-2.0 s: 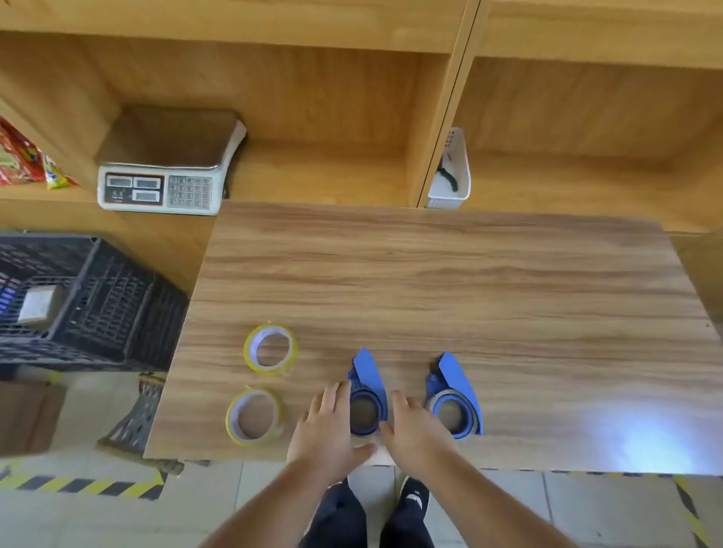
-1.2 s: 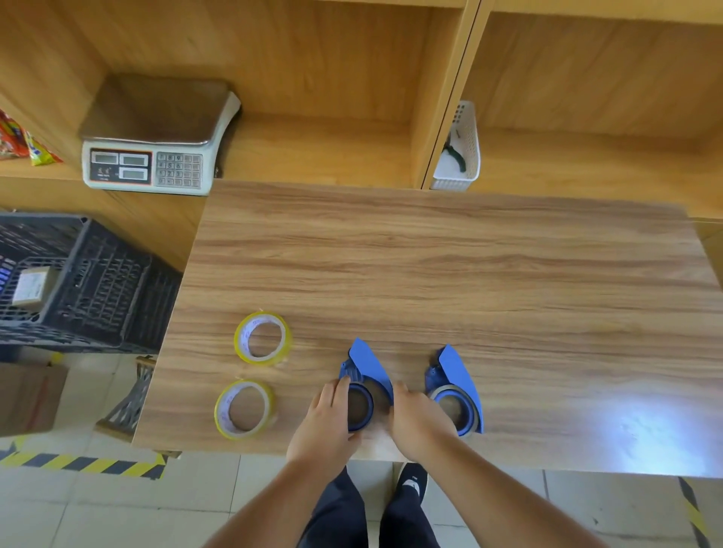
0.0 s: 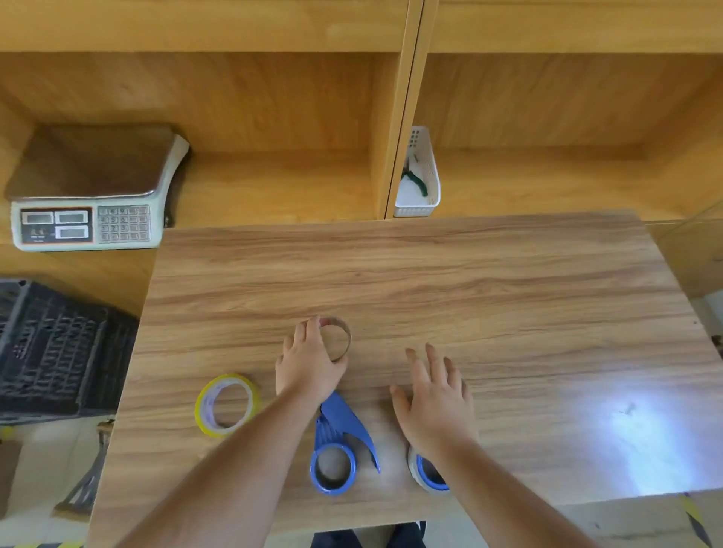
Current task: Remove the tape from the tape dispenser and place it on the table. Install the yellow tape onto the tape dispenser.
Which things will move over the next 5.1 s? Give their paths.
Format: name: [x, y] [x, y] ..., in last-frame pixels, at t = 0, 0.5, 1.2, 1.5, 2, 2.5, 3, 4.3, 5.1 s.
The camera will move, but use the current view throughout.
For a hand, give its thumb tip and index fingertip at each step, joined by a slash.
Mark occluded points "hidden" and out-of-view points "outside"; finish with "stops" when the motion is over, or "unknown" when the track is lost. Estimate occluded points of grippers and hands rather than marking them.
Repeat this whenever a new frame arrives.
blue tape dispenser: [429, 468] [429, 468] [459, 447] [459, 447] [453, 446] [444, 441] stops
clear tape roll with white core: [427, 469] [427, 469] [441, 462] [442, 464] [441, 470] [458, 459] [422, 341] [422, 332] [422, 332]
left hand: [348, 355]/[317, 315] [351, 353]/[320, 311] [464, 504]/[423, 433] [455, 487]/[423, 425] [446, 499]/[429, 432] [470, 493]/[448, 417] [436, 362]/[411, 311] [352, 396]/[336, 337] [252, 423]/[198, 376]
right hand: [396, 384]/[411, 345] [413, 393]/[430, 355] [462, 464]/[462, 435] [475, 467]/[462, 445] [487, 464]/[474, 432] [487, 431]/[488, 405] [474, 389]/[487, 356] [383, 400]/[399, 357] [333, 435]/[347, 387]

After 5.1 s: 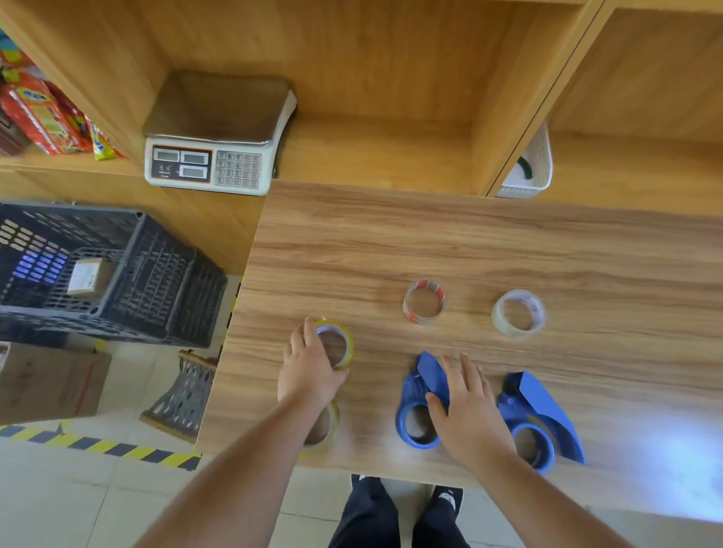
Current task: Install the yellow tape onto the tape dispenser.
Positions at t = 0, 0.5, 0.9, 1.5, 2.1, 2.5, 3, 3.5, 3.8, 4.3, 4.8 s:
yellow tape roll: [330, 346] [385, 386] [422, 429] [425, 422] [418, 423] stops
yellow tape roll: [319, 426] [319, 426] [319, 426] [319, 426] [307, 422] [309, 420] [333, 410] [502, 432] [544, 452] [540, 449] [533, 448]
left hand: [350, 368]/[304, 317] [411, 417]/[363, 350] [451, 467]/[405, 398] [458, 448]/[405, 393] [386, 432]/[326, 392] [337, 444]/[280, 395] [356, 443]/[314, 391] [530, 473]/[483, 388] [570, 489]/[529, 406] [565, 483]/[515, 410] [559, 479]/[504, 409]
right hand: [432, 392]/[448, 351] [451, 404]/[463, 366] [464, 421]/[468, 389] [485, 424]/[480, 394] [471, 417]/[469, 391] [414, 416]/[422, 372] [425, 414]/[435, 371] [557, 431]/[565, 397] [588, 447]/[582, 427] [592, 450]/[576, 441] [589, 450]/[576, 441]

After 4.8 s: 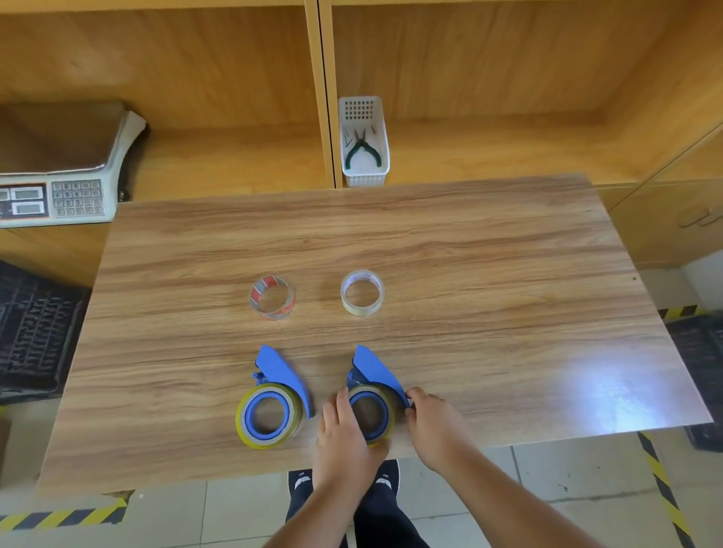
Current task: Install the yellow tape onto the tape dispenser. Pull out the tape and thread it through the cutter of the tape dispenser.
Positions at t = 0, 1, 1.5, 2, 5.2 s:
blue tape dispenser: [273, 390] [278, 390] [275, 390] [287, 359] [315, 425]
yellow tape roll: [268, 416] [272, 416] [268, 417] [276, 390] [365, 506]
left hand: [390, 437]/[342, 383] [255, 412]/[239, 393] [249, 416]/[250, 405] [253, 380]/[248, 365] [342, 412]/[329, 414]
right hand: [411, 404]/[407, 398] [277, 406]/[306, 373] [270, 412]/[298, 381] [290, 384]/[298, 358] [310, 513]/[283, 477]

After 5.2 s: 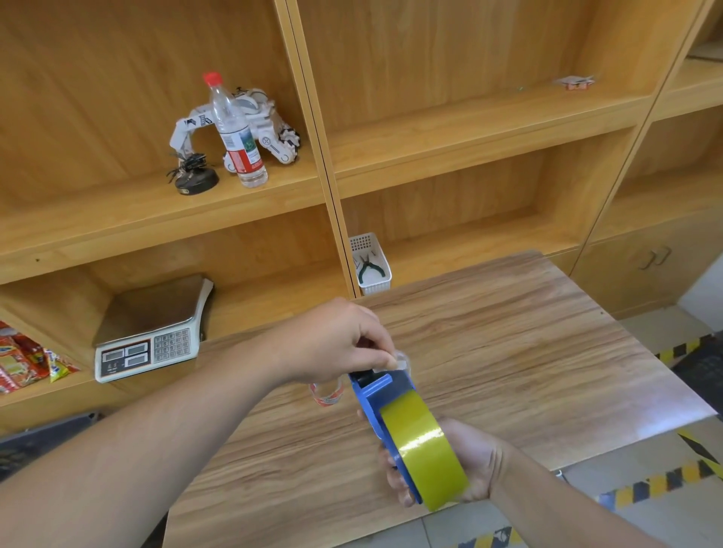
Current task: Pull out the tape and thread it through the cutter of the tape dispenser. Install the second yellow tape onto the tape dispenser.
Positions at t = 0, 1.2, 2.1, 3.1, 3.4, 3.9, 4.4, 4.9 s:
blue tape dispenser: [384, 416] [371, 429] [346, 452] [326, 461] [325, 467] [328, 472] stops
yellow tape roll: [424, 450] [387, 479] [372, 499] [319, 485] [320, 489] [324, 492] stops
left hand: [396, 358]/[391, 365] [331, 383]/[326, 387] [319, 404]/[327, 396] [304, 476]/[302, 473] [306, 490]/[304, 486] [312, 480]/[306, 482] [306, 467]/[290, 463] [405, 449]/[384, 436]
right hand: [394, 446]/[374, 437] [389, 484]/[365, 461] [368, 492]/[341, 483] [326, 487]/[324, 459] [321, 476]/[328, 456] [330, 478]/[335, 453] [337, 461]/[351, 430] [418, 446]/[437, 411]

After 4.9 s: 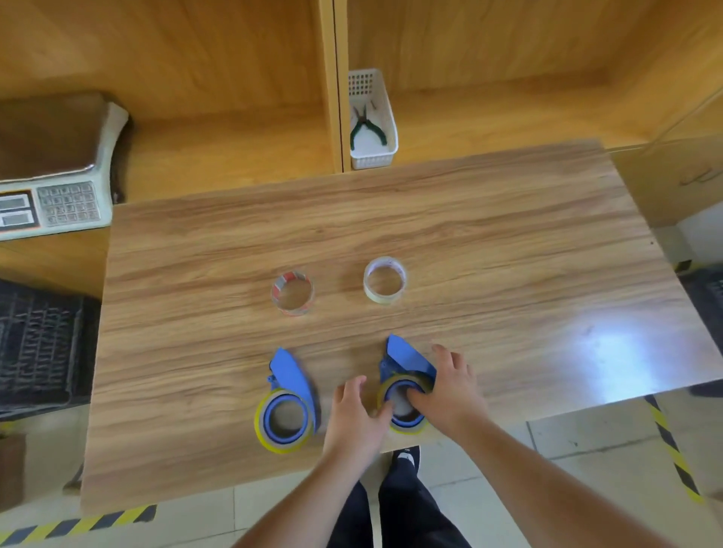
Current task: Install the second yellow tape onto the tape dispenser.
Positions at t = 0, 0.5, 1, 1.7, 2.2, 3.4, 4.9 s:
blue tape dispenser: [406, 379] [404, 382] [419, 374] [478, 365] [472, 413] [450, 486] [424, 464]
yellow tape roll: [404, 403] [402, 405] [415, 401] [464, 405] [464, 470] [502, 532] [449, 532]
left hand: [391, 394]/[364, 370] [397, 401]/[377, 382] [406, 396]/[387, 375] [450, 410]/[436, 389] [471, 472]/[469, 477] [558, 445]/[535, 441] [406, 403]/[413, 428]
right hand: [407, 390]/[435, 346] [419, 399]/[422, 366] [427, 393]/[426, 365] [478, 419]/[462, 399] [490, 510]/[435, 456] outside/[449, 527] [453, 544]/[413, 521]

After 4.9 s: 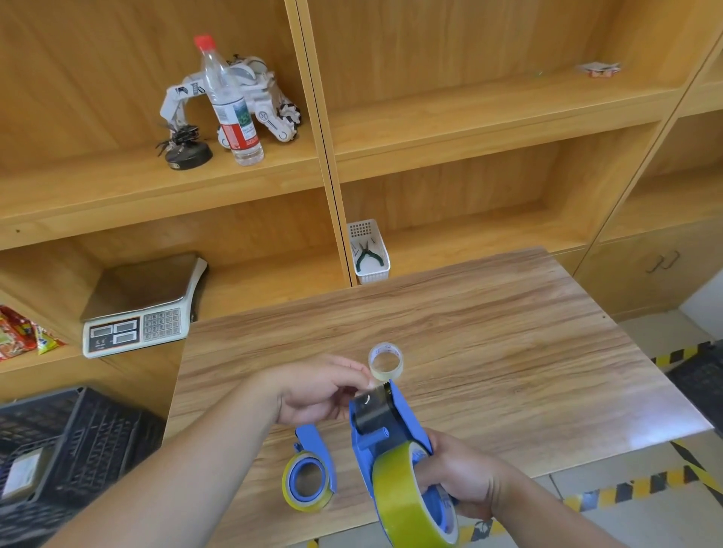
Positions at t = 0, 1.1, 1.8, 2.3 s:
yellow tape roll: [413, 501] [399, 475] [396, 469] [394, 467]
left hand: [370, 393]/[368, 394] [381, 470]/[376, 460] [382, 469]/[381, 463] [379, 464]/[375, 455]
right hand: [409, 493]/[382, 476] [411, 475]/[400, 450] [405, 454]/[400, 436] [404, 456]/[405, 433]

